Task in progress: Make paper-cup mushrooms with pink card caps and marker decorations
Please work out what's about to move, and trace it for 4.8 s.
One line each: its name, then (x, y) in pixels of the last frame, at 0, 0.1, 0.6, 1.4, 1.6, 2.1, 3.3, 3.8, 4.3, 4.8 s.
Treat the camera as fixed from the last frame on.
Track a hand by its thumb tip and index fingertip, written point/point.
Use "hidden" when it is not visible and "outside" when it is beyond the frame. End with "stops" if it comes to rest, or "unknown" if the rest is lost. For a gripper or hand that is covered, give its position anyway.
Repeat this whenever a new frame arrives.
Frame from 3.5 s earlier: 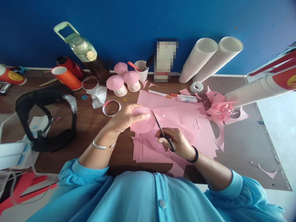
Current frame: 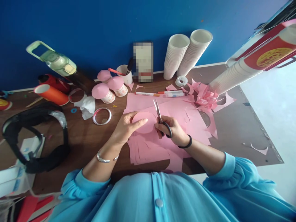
pink card circle: (144, 122) (143, 127) (136, 126) (136, 127) (137, 128) (137, 128) (135, 127) (138, 120) (144, 121) (141, 125)
black-handled scissors: (161, 121) (159, 124) (154, 130) (154, 131) (153, 131) (153, 132) (153, 131) (157, 126) (161, 122) (156, 127)
left hand: (149, 119)/(148, 118) (149, 122)/(147, 122) (141, 118)/(137, 122) (142, 119)/(141, 121) (142, 120)/(142, 121) (142, 119)/(142, 121) (141, 119)/(139, 121) (139, 111)/(137, 114) (145, 118)/(142, 118) (146, 116)/(145, 121)
right hand: (152, 126)/(158, 128) (150, 129)/(158, 131) (147, 141)/(152, 136) (147, 143)/(152, 138) (147, 143)/(151, 138) (146, 143)/(153, 139) (147, 142)/(151, 140) (148, 134)/(151, 131) (152, 124)/(157, 130) (149, 133)/(155, 134)

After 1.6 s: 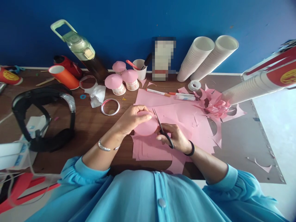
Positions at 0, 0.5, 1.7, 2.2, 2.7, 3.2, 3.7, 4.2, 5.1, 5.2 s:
pink card circle: (146, 123) (146, 124) (144, 123) (148, 116) (155, 118) (151, 122) (146, 126) (146, 128) stops
black-handled scissors: (162, 129) (162, 130) (162, 129) (167, 125) (171, 121) (166, 126) (163, 130) stops
left hand: (154, 116)/(152, 118) (153, 116)/(152, 118) (152, 116)/(149, 118) (152, 107)/(148, 110) (157, 115)/(153, 115) (158, 113)/(155, 118) (155, 119)/(154, 120) (154, 121)/(156, 123) stops
right hand: (155, 140)/(158, 136) (154, 140)/(159, 137) (155, 139)/(158, 138) (158, 131)/(159, 129) (163, 122)/(165, 129) (159, 131)/(163, 133) (157, 139)/(161, 138) stops

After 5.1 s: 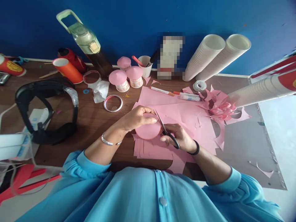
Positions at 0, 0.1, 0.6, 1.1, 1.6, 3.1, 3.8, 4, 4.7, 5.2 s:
pink card circle: (148, 126) (148, 126) (148, 127) (148, 127) (146, 127) (157, 118) (157, 113) (161, 116) (165, 117) (154, 110)
black-handled scissors: (165, 131) (165, 131) (165, 130) (165, 130) (165, 131) (173, 123) (175, 120) (175, 121) (181, 119) (174, 121)
left hand: (158, 120)/(160, 123) (158, 120)/(159, 123) (158, 121)/(159, 122) (158, 121)/(158, 123) (157, 122)/(159, 123) (161, 113)/(158, 119) (158, 110)/(155, 115) (162, 114)/(159, 120) (148, 105)/(153, 102) (154, 109)/(150, 112)
right hand: (160, 140)/(163, 139) (160, 140)/(163, 139) (161, 140)/(162, 139) (161, 140)/(163, 140) (161, 141)/(162, 141) (166, 125)/(168, 131) (169, 121)/(168, 127) (165, 124)/(169, 129) (173, 120)/(175, 128) (167, 125)/(166, 123)

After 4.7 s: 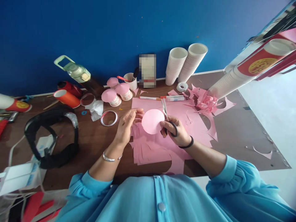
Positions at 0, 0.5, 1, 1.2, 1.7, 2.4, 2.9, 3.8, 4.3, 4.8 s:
pink card circle: (153, 121) (144, 117) (138, 117) (138, 116) (134, 114) (143, 119) (142, 119) (142, 119) (133, 112) (138, 113)
black-handled scissors: (167, 120) (162, 123) (161, 127) (161, 130) (161, 127) (160, 131) (160, 132) (159, 131) (163, 123) (176, 124)
left hand: (135, 114)/(141, 110) (142, 116)/(141, 119) (136, 116)/(136, 118) (136, 116)/(135, 119) (134, 113)/(134, 114) (142, 118)/(142, 121) (141, 118)/(142, 120) (141, 118)/(142, 119) (132, 112)/(134, 111) (134, 114)/(132, 119)
right hand: (160, 122)/(164, 129) (156, 128)/(157, 126) (154, 136)/(157, 133) (155, 140)/(158, 135) (155, 138)/(157, 134) (154, 142)/(156, 136) (154, 141)/(156, 137) (153, 140)/(157, 137) (159, 128)/(160, 123) (179, 126)/(174, 121)

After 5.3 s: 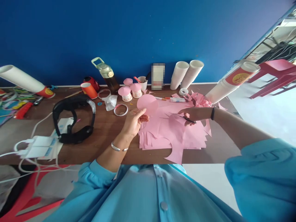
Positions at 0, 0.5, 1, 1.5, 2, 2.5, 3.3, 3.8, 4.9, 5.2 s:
pink card circle: (148, 105) (145, 105) (149, 105) (150, 117) (151, 120) (153, 116) (151, 118) (153, 116) (146, 111) (140, 109)
left hand: (148, 109)/(145, 111) (146, 109)/(144, 111) (151, 111)/(148, 113) (149, 113)/(146, 116) (152, 116)/(150, 120) (154, 116)/(153, 117) (153, 119)/(154, 117) (151, 116)/(151, 117) (142, 107)/(140, 110) (138, 105)/(135, 107)
right hand: (182, 125)/(178, 116) (186, 122)/(179, 116) (172, 110)/(171, 105) (153, 116)/(158, 118) (153, 118)/(156, 123) (156, 114)/(159, 119) (155, 115)/(158, 119) (158, 113)/(160, 118) (156, 123)/(157, 119) (145, 142)/(142, 130)

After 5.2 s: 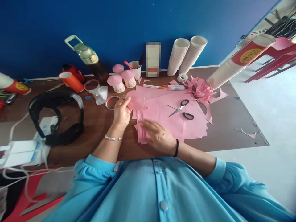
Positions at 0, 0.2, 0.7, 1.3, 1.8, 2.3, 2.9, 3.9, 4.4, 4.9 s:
pink card circle: (135, 101) (130, 98) (124, 96) (153, 114) (151, 116) stops
white and blue glue stick: (176, 88) (176, 88) (176, 88) (176, 88) (176, 88) (176, 87) (157, 97) (159, 93) (157, 95) (158, 97)
left hand: (131, 96)/(128, 99) (127, 94)/(124, 99) (119, 92)/(118, 96) (151, 111)/(150, 107) (153, 122)/(154, 110) (154, 127)/(156, 110) (156, 98)/(156, 94) (158, 97)/(156, 91) (159, 98)/(156, 95) (160, 99)/(156, 97)
right hand: (143, 136)/(139, 124) (139, 131)/(136, 123) (127, 115)/(128, 118) (200, 96)/(198, 90) (165, 114)/(166, 117) (177, 85)/(177, 89) (157, 99)/(155, 98) (162, 94)/(160, 91) (164, 89)/(163, 102) (165, 89)/(166, 103)

